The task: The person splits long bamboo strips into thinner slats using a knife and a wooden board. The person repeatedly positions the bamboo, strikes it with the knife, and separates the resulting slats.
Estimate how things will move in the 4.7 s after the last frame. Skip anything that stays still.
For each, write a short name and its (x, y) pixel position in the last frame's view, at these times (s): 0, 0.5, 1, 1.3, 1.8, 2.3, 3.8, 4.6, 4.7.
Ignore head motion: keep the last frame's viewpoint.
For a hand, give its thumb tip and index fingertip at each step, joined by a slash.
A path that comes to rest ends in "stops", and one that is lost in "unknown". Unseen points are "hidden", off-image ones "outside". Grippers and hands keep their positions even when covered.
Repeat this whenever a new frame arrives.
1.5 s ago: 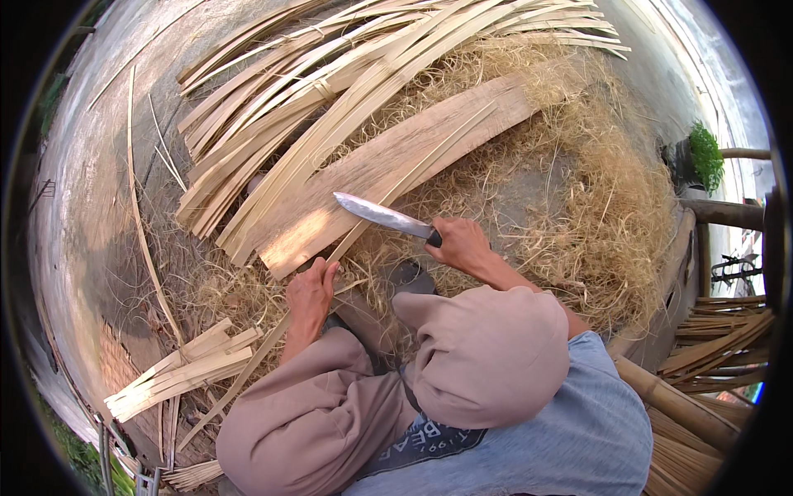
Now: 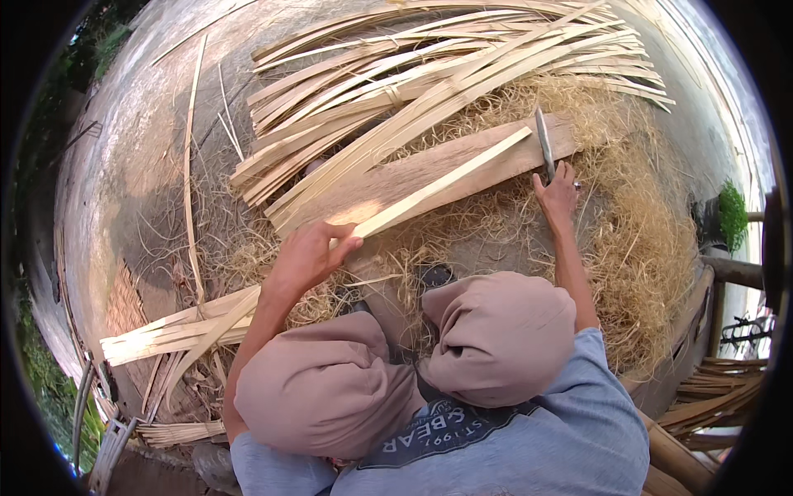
black-handled knife: (546, 149) (515, 191) (515, 191) (515, 191) (515, 191) (515, 191) (577, 173) (523, 158) (522, 159)
long thin bamboo strip: (361, 231) (171, 317) (207, 361) (194, 365) (188, 349) (173, 364) hidden hidden hidden
long thin bamboo strip: hidden hidden hidden hidden hidden hidden (442, 75) (480, 167) (466, 178)
left hand: (356, 245)/(349, 234) (258, 247)/(251, 243) (303, 301)/(320, 297) (274, 316)/(281, 308) (209, 326)/(215, 324) (265, 254)/(280, 245) (288, 152)/(285, 160) (351, 268)/(348, 282) (340, 279)/(335, 297)
right hand: (531, 175)/(551, 162) (441, 182)/(442, 172) (346, 290)/(350, 281) (346, 286)/(350, 282) (369, 237)/(375, 250) (490, 178)/(494, 170) (562, 185)/(557, 194) (524, 179)/(540, 187) (522, 172)/(534, 188)

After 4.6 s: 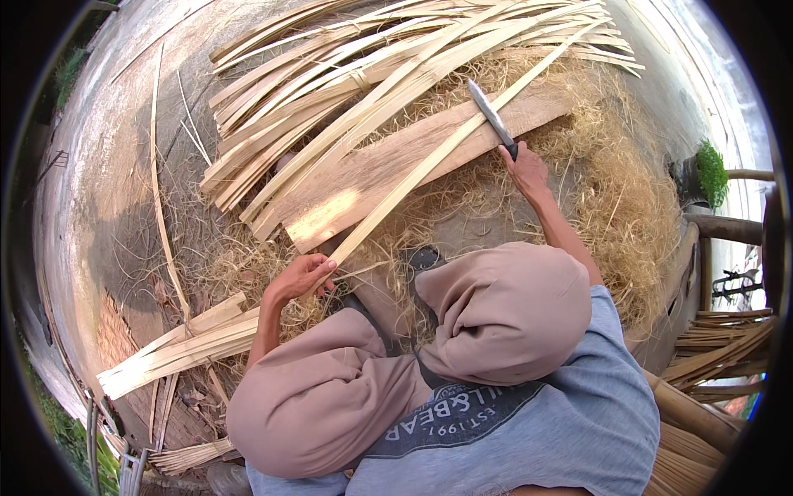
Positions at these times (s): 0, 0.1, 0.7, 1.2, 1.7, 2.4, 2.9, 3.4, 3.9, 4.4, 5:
black-handled knife: (498, 126) (497, 127) (451, 150) (531, 125) (500, 138) (486, 136) (401, 231) (461, 175) (515, 122) (526, 135) (498, 149)
long thin bamboo strip: (454, 141) (439, 154) (437, 141) (443, 145) (438, 151) (416, 166) (426, 158) (424, 169) (427, 176) (424, 173) (432, 161)
left hand: (335, 261)/(333, 276) (325, 274)/(322, 293) (342, 246)/(335, 263) (324, 269)/(319, 285) (324, 279)/(317, 266) (294, 295)/(295, 282) (327, 277)/(316, 290) (332, 278)/(321, 289) (312, 311)/(307, 310) (310, 303)/(305, 280) (331, 269)/(328, 260)
right hand: (498, 149)/(515, 155) (495, 142)/(509, 157) (476, 171)/(494, 184) (517, 146)/(527, 164) (489, 154)/(498, 177) (492, 165)/(506, 180) (422, 240)/(445, 241) (476, 193)/(494, 207) (506, 138)/(520, 160) (513, 153)/(524, 174) (480, 188)/(493, 205)

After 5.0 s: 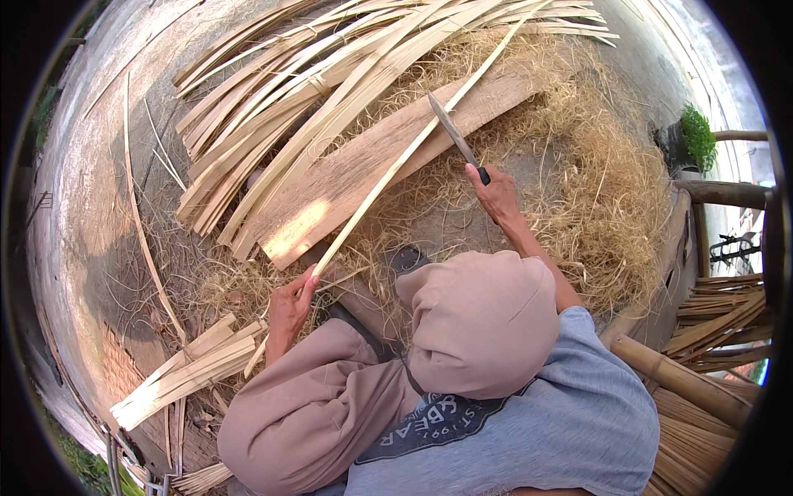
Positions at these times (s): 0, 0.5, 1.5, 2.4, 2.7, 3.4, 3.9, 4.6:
black-handled knife: (461, 144) (440, 151) (451, 148) (483, 122) (362, 259) (389, 235) (540, 115) (368, 274)
long thin bamboo strip: (403, 159) (383, 183) (372, 192) (379, 172) (407, 147) (412, 150) (416, 147) (410, 122)
left hand: (313, 281)/(311, 271) (269, 342)/(268, 335) (244, 377)/(235, 362) (285, 305)/(274, 293) (316, 276)/(310, 261) (318, 278)/(311, 264) (319, 275)/(312, 261) (413, 169)/(380, 136)
right hand: (454, 181)/(472, 196) (466, 161)/(487, 173) (485, 148)/(499, 160) (480, 140)/(491, 160) (396, 254)/(417, 247) (424, 228)/(440, 225) (520, 124)/(522, 148) (394, 284)/(397, 275)

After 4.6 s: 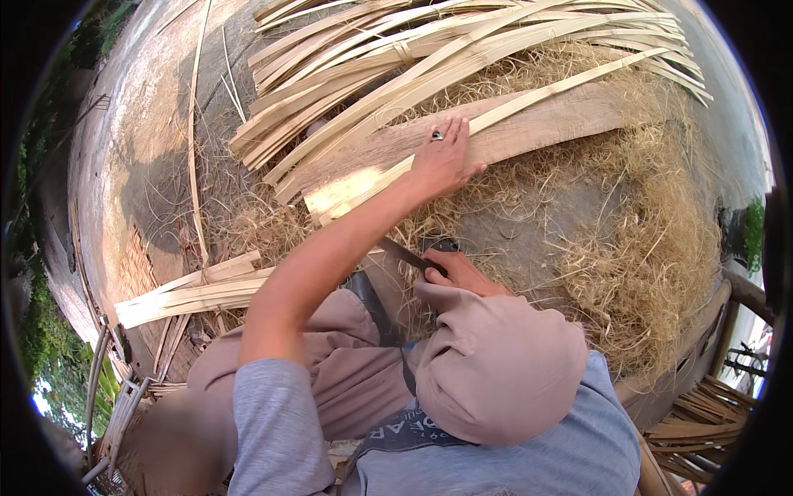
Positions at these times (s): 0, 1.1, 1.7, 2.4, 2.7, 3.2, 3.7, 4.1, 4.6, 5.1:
black-handled knife: (404, 254) (401, 235) (425, 196) (452, 173) (402, 210) (420, 185) (374, 258) (461, 169) (399, 228) (459, 172)
long thin bamboo strip: (492, 118) (499, 124) (504, 115) (496, 119) (494, 119) (494, 118) (495, 118) (509, 123) stops
left hand: (481, 166)/(457, 122) (518, 149)/(518, 107) (518, 124)/(508, 110) (514, 111)/(511, 115) (513, 112)/(510, 113) (516, 112)/(511, 112) (521, 115)/(510, 106) (524, 122)/(511, 125) (525, 121)/(514, 125) (531, 130)/(513, 123)
right hand: (425, 273)/(431, 265) (432, 249)/(431, 235) (440, 245)/(441, 246) (434, 228)/(439, 218) (420, 247)/(425, 229) (416, 245)/(418, 230) (410, 256)/(411, 241) (468, 214)/(464, 219) (437, 234)/(437, 227) (431, 238)/(433, 227)

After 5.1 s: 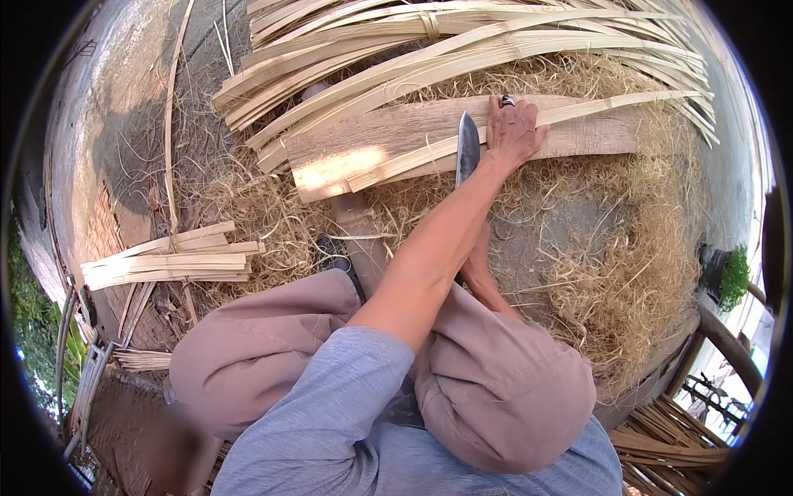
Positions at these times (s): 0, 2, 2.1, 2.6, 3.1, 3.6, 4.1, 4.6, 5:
black-handled knife: (467, 164) (389, 210) (407, 198) (477, 186) (453, 156) (464, 171) (459, 179) (553, 156) (499, 177)
long thin bamboo strip: (522, 123) (516, 121) (516, 123) (507, 116) (519, 126) (524, 148) (532, 157) (526, 136) (528, 134)
left hand: (547, 133)/(529, 121) (544, 128)/(529, 120) (543, 129)/(528, 121) (490, 57)/(470, 60) (368, 194)/(354, 183) (385, 208)/(377, 213) (376, 143)/(380, 154) (370, 200)/(360, 213) (356, 205)/(348, 224)
right hand: (427, 230)/(428, 217) (402, 244)/(409, 235) (402, 245)/(409, 237) (469, 212)/(463, 220) (425, 171)/(431, 181) (435, 180)/(440, 190) (431, 197)/(435, 204) (541, 183)/(561, 179) (489, 216)/(508, 214)

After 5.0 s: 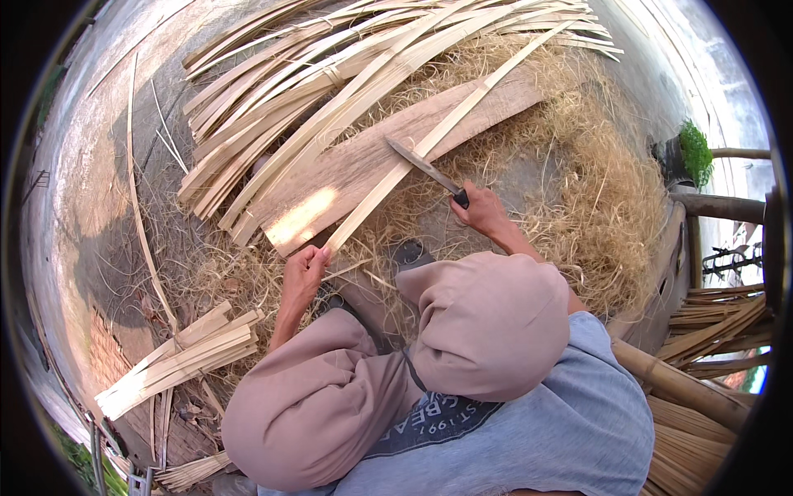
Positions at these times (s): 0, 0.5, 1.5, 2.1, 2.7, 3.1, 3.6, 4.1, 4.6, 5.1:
black-handled knife: (436, 176) (447, 172) (442, 180) (471, 134) (496, 114) (540, 101) (436, 175) (506, 111) (468, 138) (453, 153)
long thin bamboo strip: (442, 129) (429, 145) (426, 146) (423, 145) (450, 123) (406, 152) (429, 139) (403, 172) (418, 145) (425, 137)
left hand: (327, 247)/(326, 267) (304, 280)/(305, 297) (299, 284)/(300, 298) (286, 287)/(289, 302) (323, 255)/(317, 266) (247, 337)/(252, 345) (305, 260)/(305, 278) (245, 348)/(246, 362) (301, 280)/(298, 303) (308, 271)/(303, 300)
right hand: (443, 212)/(458, 203) (463, 196)/(479, 192) (468, 197)/(482, 192) (473, 159)/(487, 161) (506, 143)/(519, 144) (535, 119)/(543, 124) (450, 204)/(465, 201) (509, 135)/(521, 139) (477, 168)/(490, 168) (467, 182)/(481, 179)

